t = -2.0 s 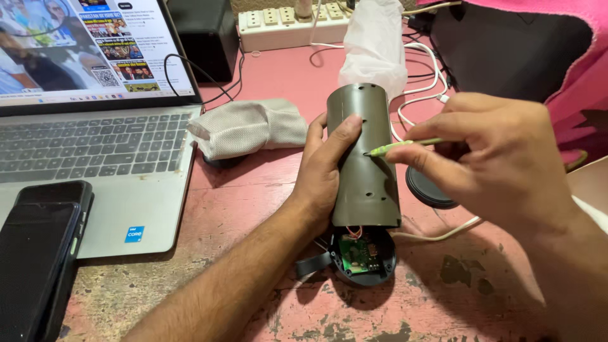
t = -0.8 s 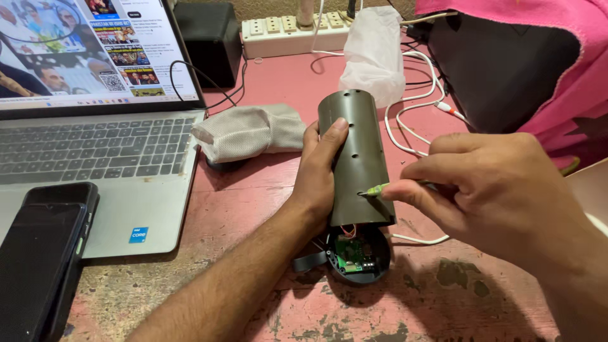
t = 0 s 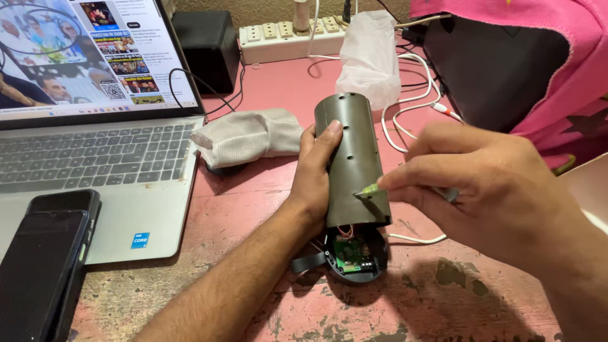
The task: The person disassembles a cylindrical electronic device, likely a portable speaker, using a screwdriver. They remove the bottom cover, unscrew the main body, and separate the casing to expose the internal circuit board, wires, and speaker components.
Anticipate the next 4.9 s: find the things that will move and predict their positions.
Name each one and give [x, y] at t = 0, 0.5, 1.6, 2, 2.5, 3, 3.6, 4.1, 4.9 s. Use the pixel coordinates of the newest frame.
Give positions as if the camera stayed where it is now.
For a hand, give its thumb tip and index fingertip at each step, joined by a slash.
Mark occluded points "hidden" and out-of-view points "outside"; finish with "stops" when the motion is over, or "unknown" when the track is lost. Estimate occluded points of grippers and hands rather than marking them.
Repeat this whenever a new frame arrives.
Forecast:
green precision screwdriver: [389, 185] [391, 189] [391, 186] [395, 186] [396, 185] [419, 123] [427, 125] [427, 129] [419, 132]
olive cylindrical speaker body: [352, 164] [356, 165] [357, 167] [355, 167] [356, 167] [365, 166] [366, 172] stops
left hand: [334, 126]/[337, 124] [333, 126]/[336, 125] [335, 125]/[337, 123] [328, 130]/[339, 124] [330, 132]/[340, 125] [342, 131]/[337, 116] [349, 134]/[353, 117] [352, 135]/[360, 122] [351, 137]/[363, 123]
right hand: [392, 198]/[396, 180] [402, 196]/[412, 171] [409, 199]/[402, 174] [412, 192]/[406, 170] [408, 195]/[406, 162] [423, 131]/[415, 111] [410, 133]/[415, 116] [413, 136]/[413, 120] [414, 140]/[416, 124]

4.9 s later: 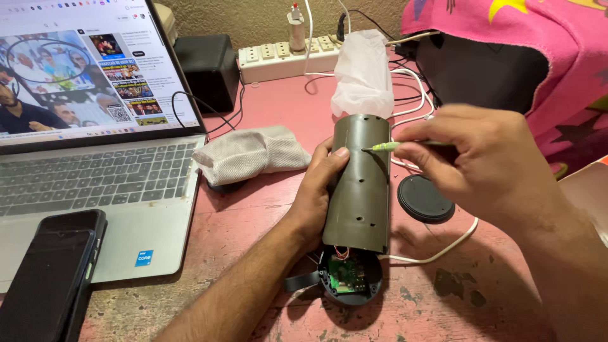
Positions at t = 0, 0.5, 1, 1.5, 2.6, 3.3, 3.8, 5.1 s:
green precision screwdriver: [403, 145] [407, 148] [410, 144] [400, 148] [416, 142] [409, 143] [450, 122] [423, 146]
olive cylindrical speaker body: [358, 187] [359, 188] [357, 187] [359, 189] [361, 187] [359, 188] [348, 186] [348, 194]
left hand: [341, 151]/[354, 137] [345, 150]/[357, 137] [342, 151]/[352, 139] [345, 151]/[352, 140] [345, 151]/[352, 138] [343, 149]/[352, 140] [326, 145]/[368, 165] [326, 145]/[351, 142]
right hand: [399, 153]/[400, 138] [394, 156]/[399, 142] [398, 157]/[400, 133] [407, 152]/[405, 134] [407, 150]/[402, 133] [408, 153]/[401, 132] [428, 134]/[453, 90] [401, 155]/[431, 146]

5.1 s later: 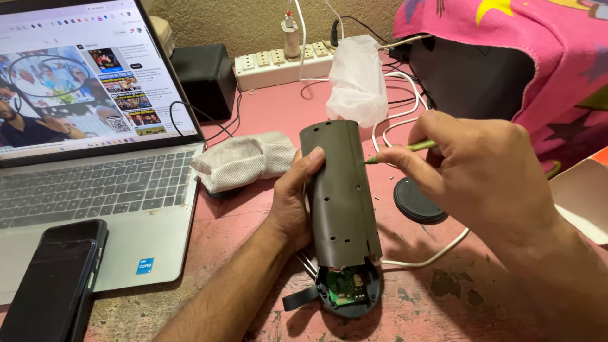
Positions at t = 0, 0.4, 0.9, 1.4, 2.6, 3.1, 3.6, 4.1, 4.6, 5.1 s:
green precision screwdriver: [410, 148] [400, 159] [446, 105] [432, 111] [399, 159] [418, 156] [414, 156] [416, 158] [405, 160] [401, 160]
olive cylindrical speaker body: [340, 197] [338, 203] [339, 203] [343, 207] [349, 208] stops
left hand: [317, 151]/[342, 146] [313, 151]/[358, 156] [303, 147]/[351, 154] [309, 147]/[362, 141] [341, 154]/[360, 153] [343, 153]/[362, 150] [342, 154]/[358, 150] [344, 152]/[357, 152] [343, 152]/[353, 155] [342, 152]/[351, 157]
right hand: [390, 158]/[419, 148] [396, 169]/[396, 156] [426, 114]/[459, 78] [412, 113]/[448, 93] [401, 161]/[420, 156] [406, 161]/[401, 151] [396, 162]/[400, 143] [406, 162]/[406, 153] [407, 152]/[412, 147] [405, 159]/[412, 144]

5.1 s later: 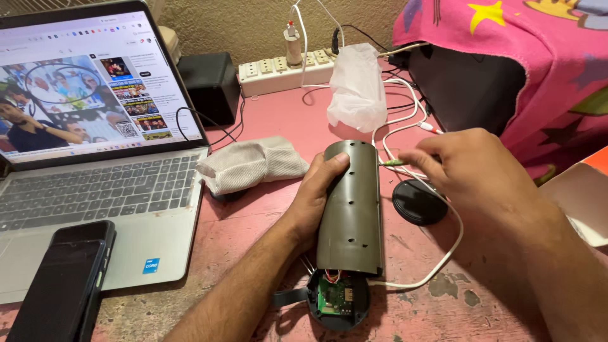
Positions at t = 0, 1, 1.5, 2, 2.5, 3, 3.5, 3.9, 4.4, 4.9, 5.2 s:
green precision screwdriver: [397, 162] [414, 155] [424, 147] [372, 143] [385, 128] [416, 129] [427, 114] [407, 133] [401, 141] [411, 140] [399, 140]
olive cylindrical speaker body: [350, 210] [352, 210] [360, 203] [359, 199] [353, 198] [332, 190] [342, 203] [344, 204] [348, 208] stops
left hand: [341, 155]/[350, 160] [340, 155]/[348, 158] [345, 171]/[342, 141] [381, 169]/[336, 134] [360, 167]/[333, 134] [309, 160]/[323, 125] [322, 169]/[335, 130] [334, 161]/[336, 139] [345, 163]/[346, 138] [348, 162]/[347, 137] [350, 162]/[349, 134]
right hand: [402, 162]/[408, 148] [407, 154]/[407, 141] [418, 153]/[413, 146] [388, 150]/[388, 163] [392, 142]/[383, 145] [406, 131]/[414, 122] [420, 108]/[461, 91] [400, 132]/[409, 120] [391, 144]/[397, 134] [393, 143]/[398, 130] [402, 137]/[402, 131]

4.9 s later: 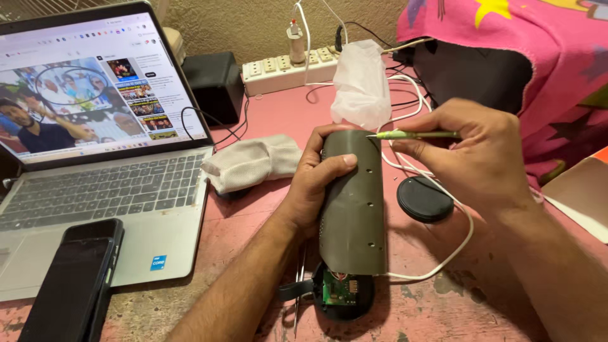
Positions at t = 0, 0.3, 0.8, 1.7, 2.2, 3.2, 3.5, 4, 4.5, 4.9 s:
green precision screwdriver: [414, 135] [403, 136] [415, 133] [411, 133] [413, 128] [415, 139] [419, 146] [415, 138] [421, 147] [417, 152]
olive cylindrical speaker body: [352, 205] [355, 205] [354, 205] [353, 206] [346, 204] [335, 201] [334, 202] [330, 202] stops
olive casing half with blue tape: hidden hidden hidden hidden [370, 201] [377, 200] [380, 203] [373, 203] [384, 201] [390, 209]
left hand: [350, 158]/[350, 134] [353, 159]/[352, 130] [352, 162]/[349, 133] [348, 170]/[348, 135] [359, 172]/[343, 134] [348, 166]/[336, 143] [343, 167]/[339, 147] [340, 166]/[339, 147] [332, 166]/[338, 147] [333, 165]/[338, 146]
right hand: [396, 138]/[402, 125] [406, 132]/[406, 126] [400, 141]/[400, 112] [404, 136]/[404, 122] [402, 133]/[406, 115] [406, 144]/[414, 141] [405, 150]/[436, 170] [409, 149]/[425, 139] [435, 164]/[401, 137] [417, 162]/[405, 142]

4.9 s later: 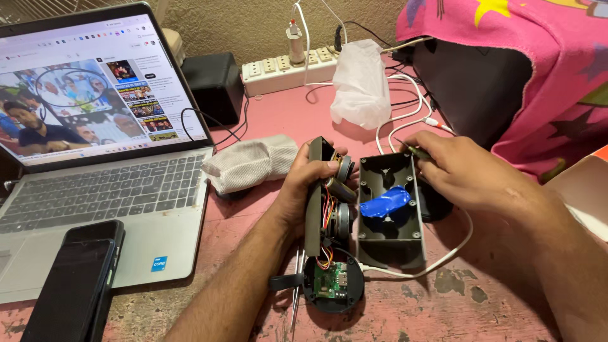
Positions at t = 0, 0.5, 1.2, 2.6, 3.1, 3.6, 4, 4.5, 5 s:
green precision screwdriver: [416, 152] [428, 148] [397, 153] [393, 180] [412, 164] [407, 166] [420, 154] [404, 162] [395, 169]
olive cylindrical speaker body: [327, 201] [324, 203] [329, 208] [329, 217] stops
olive casing half with blue tape: [389, 209] [413, 205] [408, 212] stops
olive cylindrical battery: [341, 190] [338, 191] [337, 196] [356, 191] [342, 182] [338, 182] [351, 173] [360, 193] [348, 213]
left hand: [332, 165]/[337, 146] [326, 168]/[329, 145] [327, 168]/[343, 149] [334, 212]/[343, 165] [327, 191]/[337, 169] [323, 187]/[331, 172] [328, 196]/[324, 161] [341, 203]/[346, 157] [341, 196]/[343, 160]
right hand: [416, 162]/[404, 142] [423, 158]/[418, 139] [382, 170]/[386, 152] [370, 203]/[368, 198] [371, 200]/[364, 175] [362, 195]/[355, 178] [384, 172]/[372, 161] [376, 178]/[364, 175] [366, 189]/[355, 177]

